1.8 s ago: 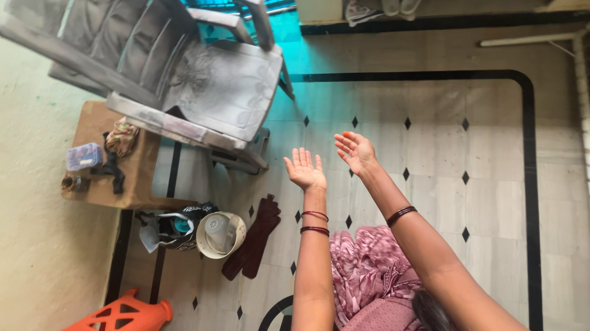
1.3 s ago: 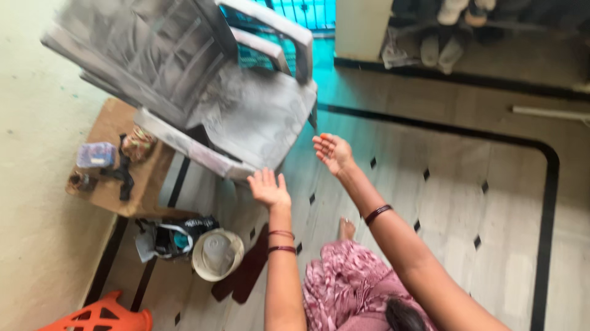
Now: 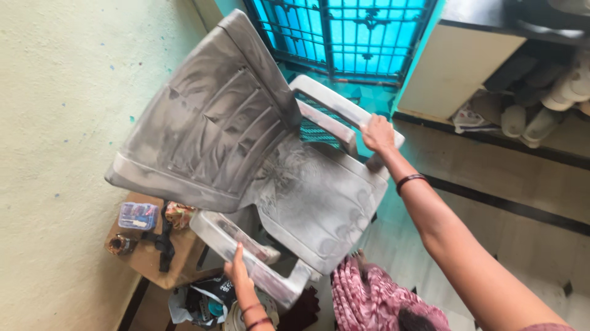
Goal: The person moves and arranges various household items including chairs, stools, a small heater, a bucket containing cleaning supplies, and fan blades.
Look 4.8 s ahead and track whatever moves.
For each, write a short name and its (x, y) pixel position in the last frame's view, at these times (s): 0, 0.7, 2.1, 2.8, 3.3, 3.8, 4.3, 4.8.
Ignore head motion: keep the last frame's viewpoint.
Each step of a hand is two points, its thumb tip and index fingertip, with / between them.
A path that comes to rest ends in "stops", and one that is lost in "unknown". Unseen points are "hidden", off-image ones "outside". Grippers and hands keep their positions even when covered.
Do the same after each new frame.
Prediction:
light grey plastic armchair: (272, 170) (262, 179) outside outside outside outside outside outside
left hand: (239, 242)/(230, 255) (195, 267)/(208, 266) outside outside outside outside outside outside
right hand: (362, 125)/(372, 118) (380, 116)/(381, 133) outside outside outside outside outside outside

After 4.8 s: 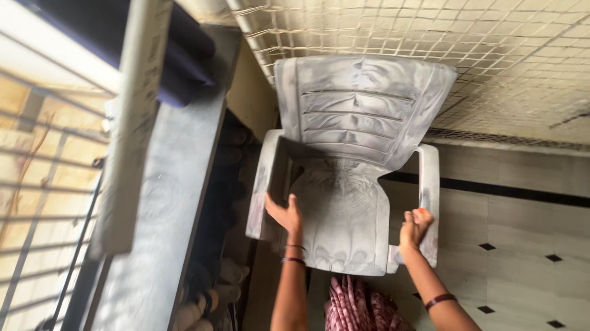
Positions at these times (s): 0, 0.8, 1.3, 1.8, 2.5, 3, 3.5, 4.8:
left hand: (293, 194)/(265, 192) outside outside outside outside outside outside outside
right hand: (407, 208)/(421, 204) (286, 267)/(281, 268) outside outside outside outside outside outside

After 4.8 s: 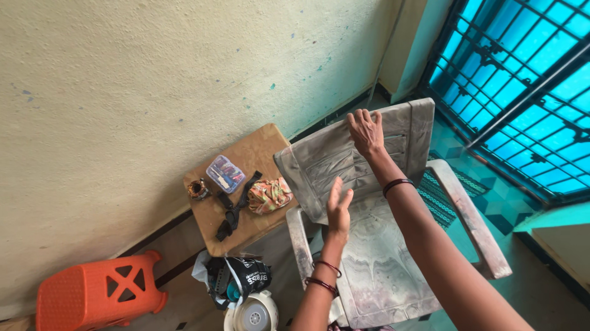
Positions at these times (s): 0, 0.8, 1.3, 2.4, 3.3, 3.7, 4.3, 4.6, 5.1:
stained grey plastic armchair: (369, 207) outside outside outside outside outside outside outside outside
left hand: (348, 189)/(339, 176) (404, 187)/(394, 169) (438, 277)/(415, 269) outside outside outside unknown
right hand: (351, 137)/(351, 118) (409, 189)/(422, 166) (443, 274)/(459, 263) outside outside outside outside unknown

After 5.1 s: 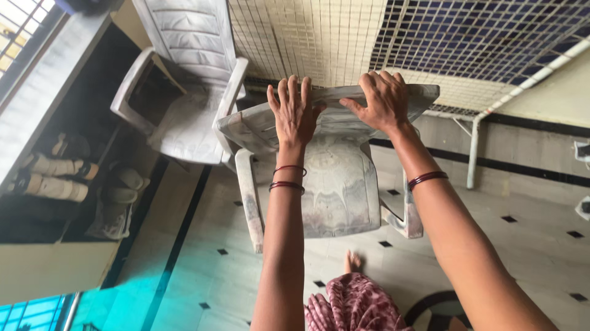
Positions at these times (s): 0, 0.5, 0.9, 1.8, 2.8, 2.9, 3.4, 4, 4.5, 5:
stained grey plastic armchair: (327, 156) (320, 142) (313, 134) (304, 141) (337, 146) stops
left hand: (324, 106)/(305, 78) (298, 111)/(287, 74) (268, 201)/(240, 189) (252, 199)/(235, 192) (238, 204)/(238, 208) (234, 214)/(241, 213) (222, 309)/(233, 280) outside outside outside
right hand: (338, 103)/(366, 90) (319, 73)/(338, 60) (343, 56)/(331, 28) (377, 173)/(405, 177) (321, 192)/(335, 187) (315, 193)/(316, 192) (276, 230)/(267, 236) outside outside outside

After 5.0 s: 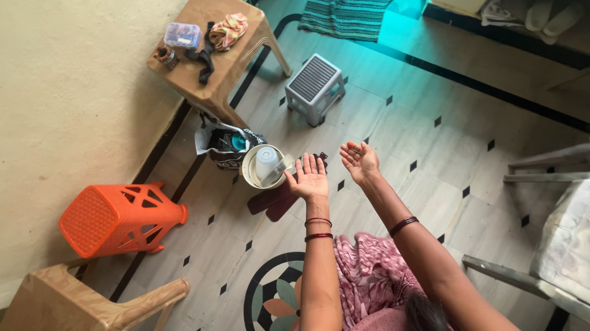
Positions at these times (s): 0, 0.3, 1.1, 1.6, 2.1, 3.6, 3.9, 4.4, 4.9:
clear plastic tool box: (183, 36) (183, 36) (183, 36) (183, 36) (183, 36) (183, 36) (152, 73) (212, 70) (209, 66)
orange patterned cloth: (228, 31) (228, 31) (228, 31) (228, 31) (228, 31) (166, 74) (174, 78) (228, 86) (227, 78)
copper-wound fan motor stator: (166, 57) (166, 57) (166, 57) (166, 57) (166, 57) (127, 94) (137, 101) (175, 97) (180, 95)
black strap: (204, 58) (204, 58) (204, 58) (204, 58) (204, 58) (204, 58) (170, 98) (206, 99) (210, 97)
left hand: (284, 171)/(297, 158) (270, 166)/(283, 152) (259, 134)/(266, 120) (238, 113)/(245, 103) (222, 84)/(218, 102) (163, 105)/(150, 109) (169, 107)/(165, 115) (206, 104)/(200, 111) (210, 106)/(206, 112)
right hand: (363, 143)/(348, 143) (343, 128)/(328, 130) (311, 74)/(298, 82) (271, 55)/(265, 62) (240, 56)/(240, 47) (171, 79)/(167, 66) (178, 78)/(180, 66) (229, 78)/(237, 75) (228, 76)/(227, 83)

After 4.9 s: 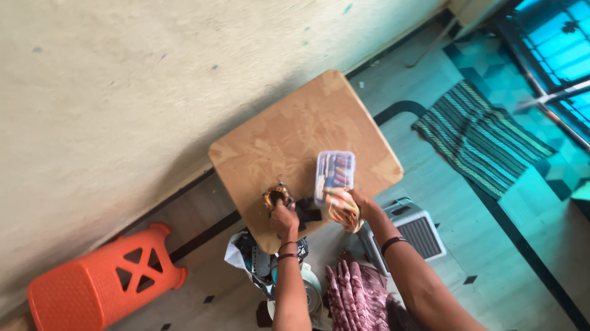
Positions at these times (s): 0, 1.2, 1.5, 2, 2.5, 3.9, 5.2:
clear plastic tool box: (335, 175) outside outside outside outside outside outside
orange patterned cloth: (342, 209) outside outside outside outside outside outside
copper-wound fan motor stator: (277, 198) outside outside outside outside outside outside
black strap: (305, 211) outside outside outside outside outside outside
left hand: (294, 203)/(284, 204) outside outside outside outside outside outside
right hand: (341, 190)/(334, 197) outside outside outside outside outside outside

